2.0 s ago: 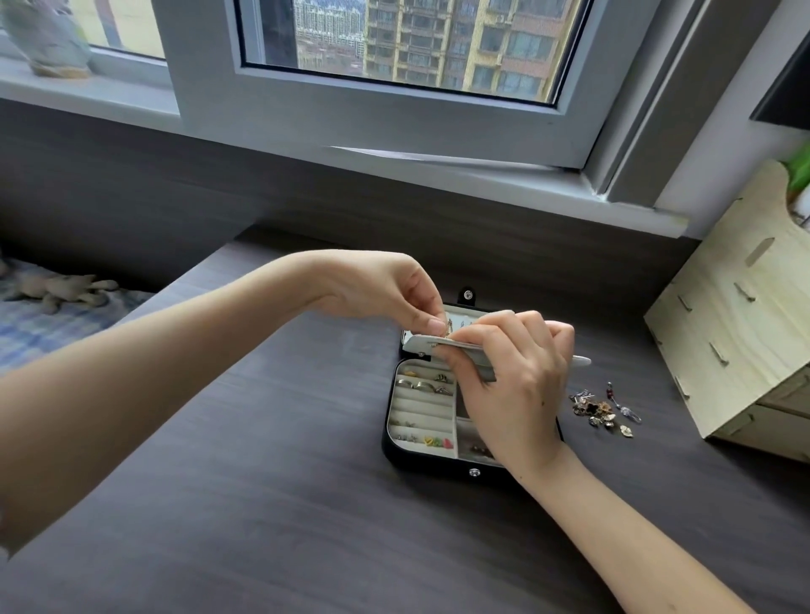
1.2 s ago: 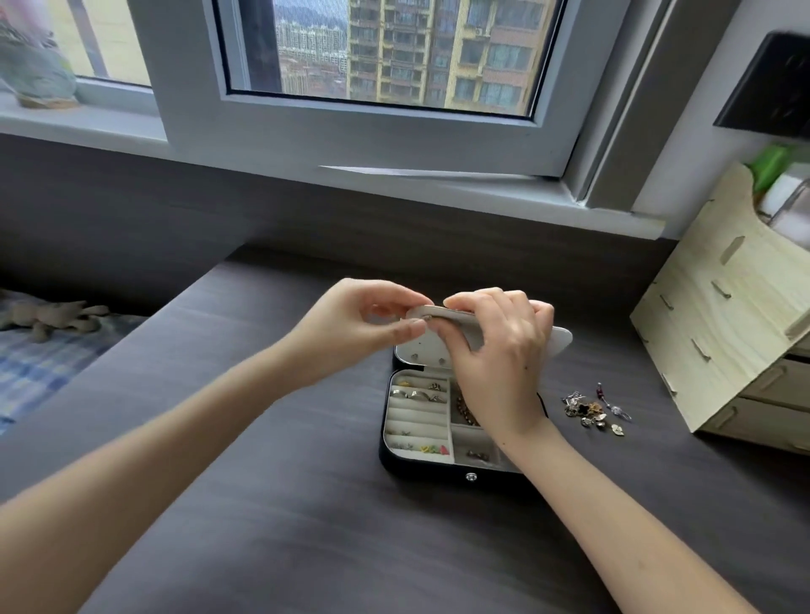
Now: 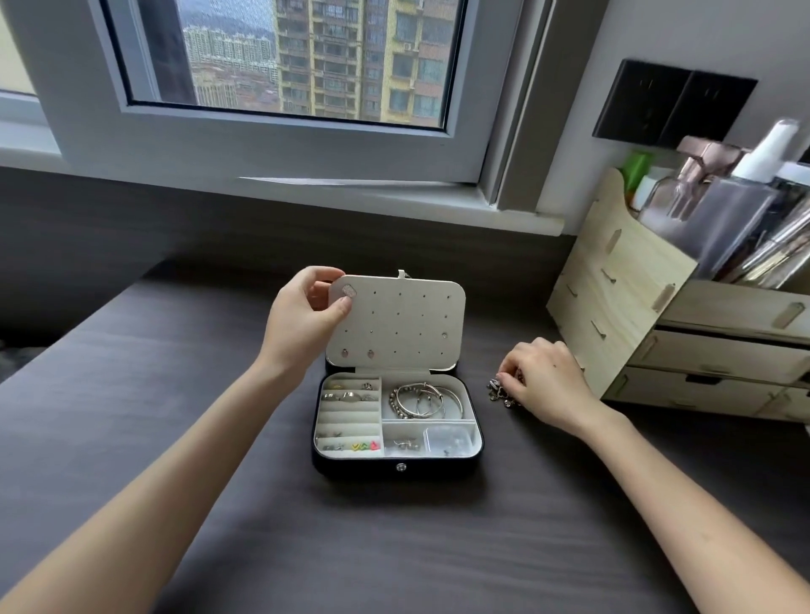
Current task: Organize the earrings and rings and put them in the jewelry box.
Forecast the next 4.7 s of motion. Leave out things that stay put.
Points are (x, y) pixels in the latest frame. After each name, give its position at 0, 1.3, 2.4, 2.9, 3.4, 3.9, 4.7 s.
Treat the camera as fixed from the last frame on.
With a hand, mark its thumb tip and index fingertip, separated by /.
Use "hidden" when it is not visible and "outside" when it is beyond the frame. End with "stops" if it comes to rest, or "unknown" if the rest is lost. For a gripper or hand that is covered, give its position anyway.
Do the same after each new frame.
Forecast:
white perforated earring panel: (395, 323) (377, 334) (377, 334) (377, 334) (376, 331) (384, 359) (393, 370)
white diamond-shaped stud earring: hidden (371, 298) (378, 315) (373, 306) (374, 302) hidden hidden
left hand: (350, 295)/(347, 276) (376, 293)/(377, 295) (363, 293)/(363, 303) (345, 276)/(351, 286) (344, 281)/(350, 289) (361, 340)/(363, 343) (383, 360)/(384, 366)
right hand: (495, 364)/(498, 372) (376, 305)/(369, 300) (381, 319)/(380, 317) (382, 308)/(374, 311) (377, 298)/(394, 280) (382, 348)/(397, 351) (382, 356)/(397, 355)

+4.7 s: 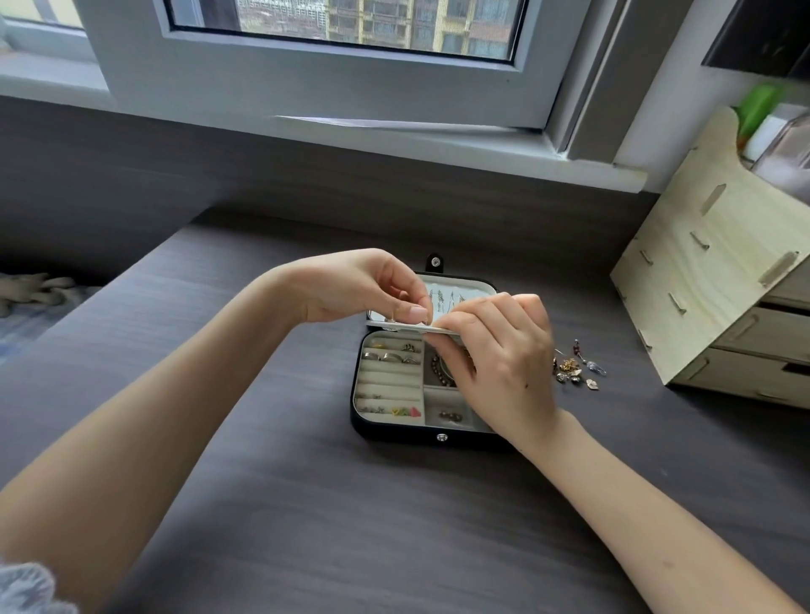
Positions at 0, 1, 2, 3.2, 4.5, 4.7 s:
white perforated earring panel: (440, 332) (442, 333) (448, 306) (440, 281) (434, 294) (434, 294)
silver crystal drop earring: hidden hidden hidden (548, 355) (414, 258) (408, 256)
left hand: (430, 320)/(430, 327) (436, 322)/(437, 319) (414, 253)/(411, 269) (381, 258)/(378, 229) (416, 260)/(417, 265) (412, 264)/(412, 270)
right hand: (429, 316)/(444, 316) (433, 315)/(446, 317) (432, 286)/(447, 290) (552, 345)/(557, 354) (414, 255)/(410, 253) (401, 255)/(404, 254)

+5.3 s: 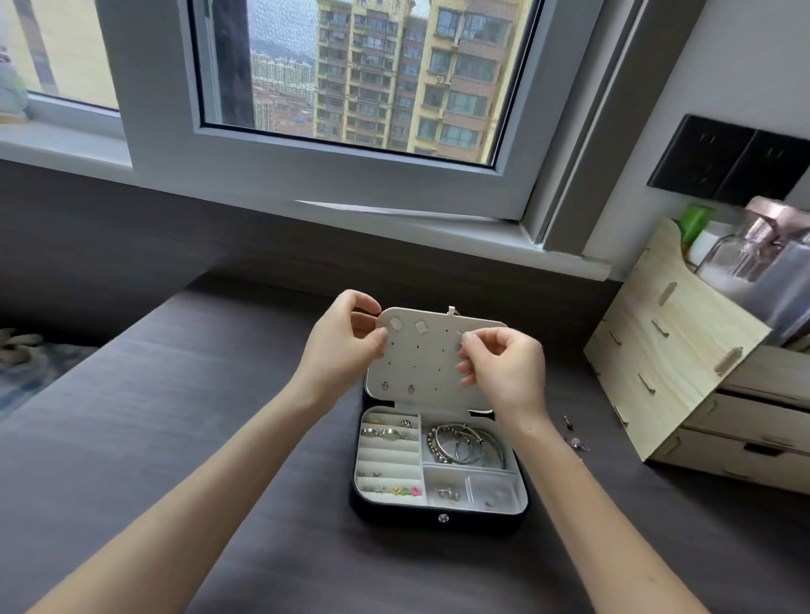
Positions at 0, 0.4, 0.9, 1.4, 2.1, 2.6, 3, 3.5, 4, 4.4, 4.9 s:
silver crystal drop earring: (461, 344) (449, 346) stops
silver crystal hook earring: (576, 443) (576, 443) (576, 443) (576, 443) (582, 448) (488, 361) (474, 347) (479, 342) (485, 365) (475, 343) (466, 342)
left hand: (382, 327)/(383, 312) (373, 329)/(388, 317) (373, 332)/(389, 321) (372, 331)/(386, 317) (376, 342)/(383, 307) (378, 330)/(385, 318) stops
right hand: (470, 339)/(461, 350) (459, 339)/(452, 353) (448, 327)/(454, 348) (549, 361)/(552, 395) (579, 449)/(582, 458) (489, 358)/(486, 359) (490, 342)/(494, 326) (488, 346)/(497, 323) (484, 360)/(490, 337) (485, 331)/(485, 311) (468, 330)/(487, 324)

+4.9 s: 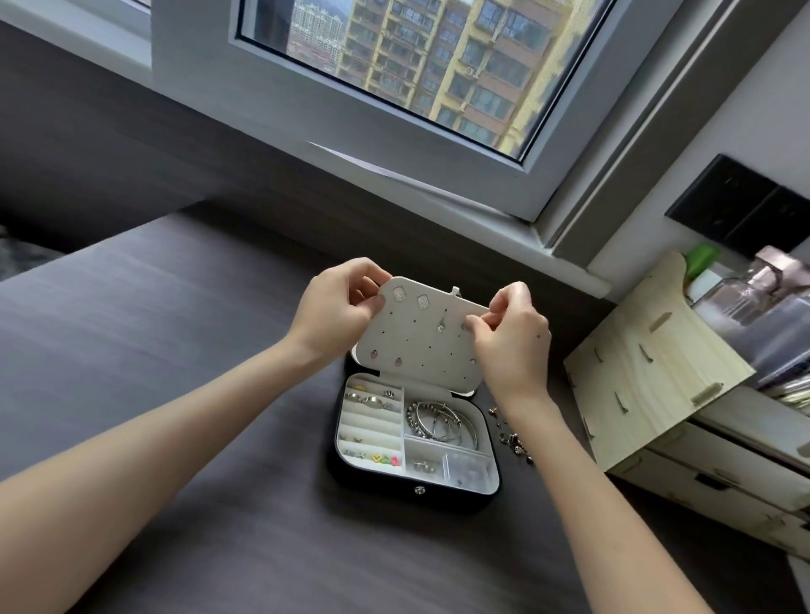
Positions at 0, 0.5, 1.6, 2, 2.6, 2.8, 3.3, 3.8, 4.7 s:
small thin silver earring: hidden hidden hidden hidden hidden hidden hidden (530, 436) (544, 423)
left hand: (382, 298)/(393, 290) (381, 297)/(392, 288) (384, 296)/(397, 288) (381, 298)/(396, 289) (382, 295)/(394, 286) (382, 295)/(392, 285) (381, 294)/(391, 286) (386, 299)/(387, 262) (466, 297)/(459, 293)
right hand: (469, 315)/(490, 313) (461, 326)/(461, 335) (476, 330)/(464, 338) (460, 302)/(473, 331) (458, 321)/(466, 324) (460, 327)/(455, 339) (531, 382)/(525, 390) (535, 427)/(528, 433) (542, 423)/(549, 423)

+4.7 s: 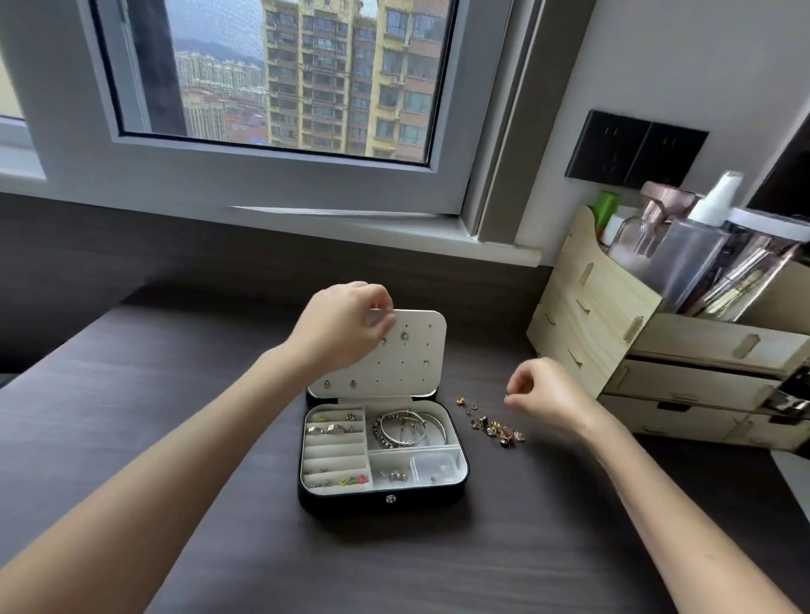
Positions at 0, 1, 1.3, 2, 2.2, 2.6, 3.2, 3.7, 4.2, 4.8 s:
white perforated earring panel: (380, 356) (378, 353) (377, 355) (371, 358) (370, 359) (364, 352) (366, 340) (366, 347) (365, 350) (384, 363)
small thin silver earring: (506, 399) (422, 335) (403, 339) (404, 329) (404, 330) (415, 314) (413, 308) (423, 316) (413, 327) (442, 315)
left hand: (394, 307)/(389, 305) (404, 314)/(405, 308) (410, 312)/(403, 314) (390, 313)/(395, 336) (405, 313)/(407, 329) (399, 309)/(415, 316) (421, 318)/(410, 319) (394, 325)/(404, 309) (393, 312)/(407, 312) (445, 301)/(446, 308)
right hand: (506, 399)/(509, 397) (425, 337)/(420, 339) (405, 338)/(403, 341) (415, 326)/(406, 341) (416, 333)/(414, 343) (417, 318)/(409, 327) (417, 308)/(410, 316) (426, 314)/(421, 322) (415, 327)/(410, 339) (442, 309)/(437, 319)

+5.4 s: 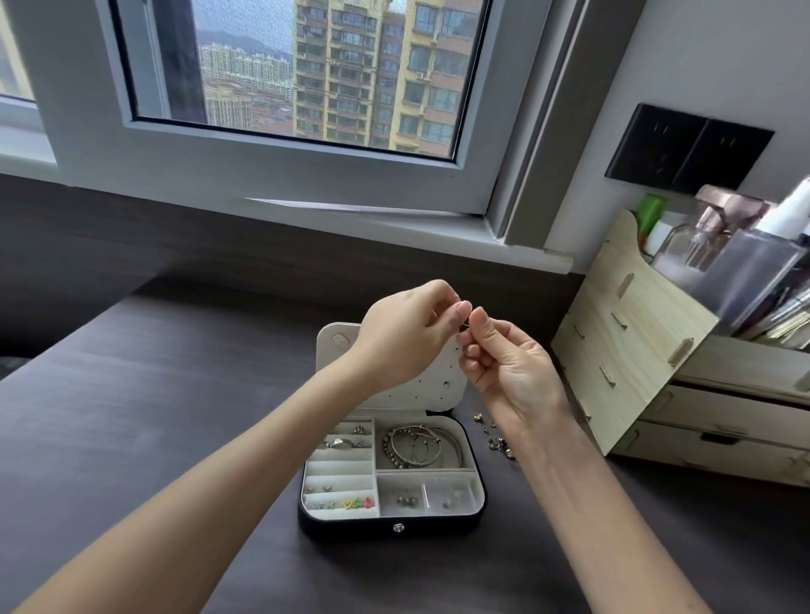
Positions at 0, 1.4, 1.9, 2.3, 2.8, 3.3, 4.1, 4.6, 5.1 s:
white perforated earring panel: (405, 386) (405, 386) (405, 386) (405, 386) (405, 386) (405, 386) (401, 406) (416, 406) (412, 407)
small thin silver earring: (467, 320) (459, 319) (460, 326) (458, 326) (462, 328) (457, 354) (461, 404) stops
left hand: (467, 298)/(457, 310) (457, 307)/(452, 317) (456, 304)/(452, 314) (454, 304)/(450, 312) (461, 305)/(451, 326) (452, 291)/(447, 317) (452, 376)/(439, 383) (457, 395)/(449, 398) (463, 397)/(454, 400)
right hand: (472, 314)/(465, 323) (456, 316)/(442, 342) (468, 303)/(452, 345) (463, 307)/(451, 346) (466, 325)/(465, 339) (457, 356)/(462, 369) (457, 414)/(471, 405) stops

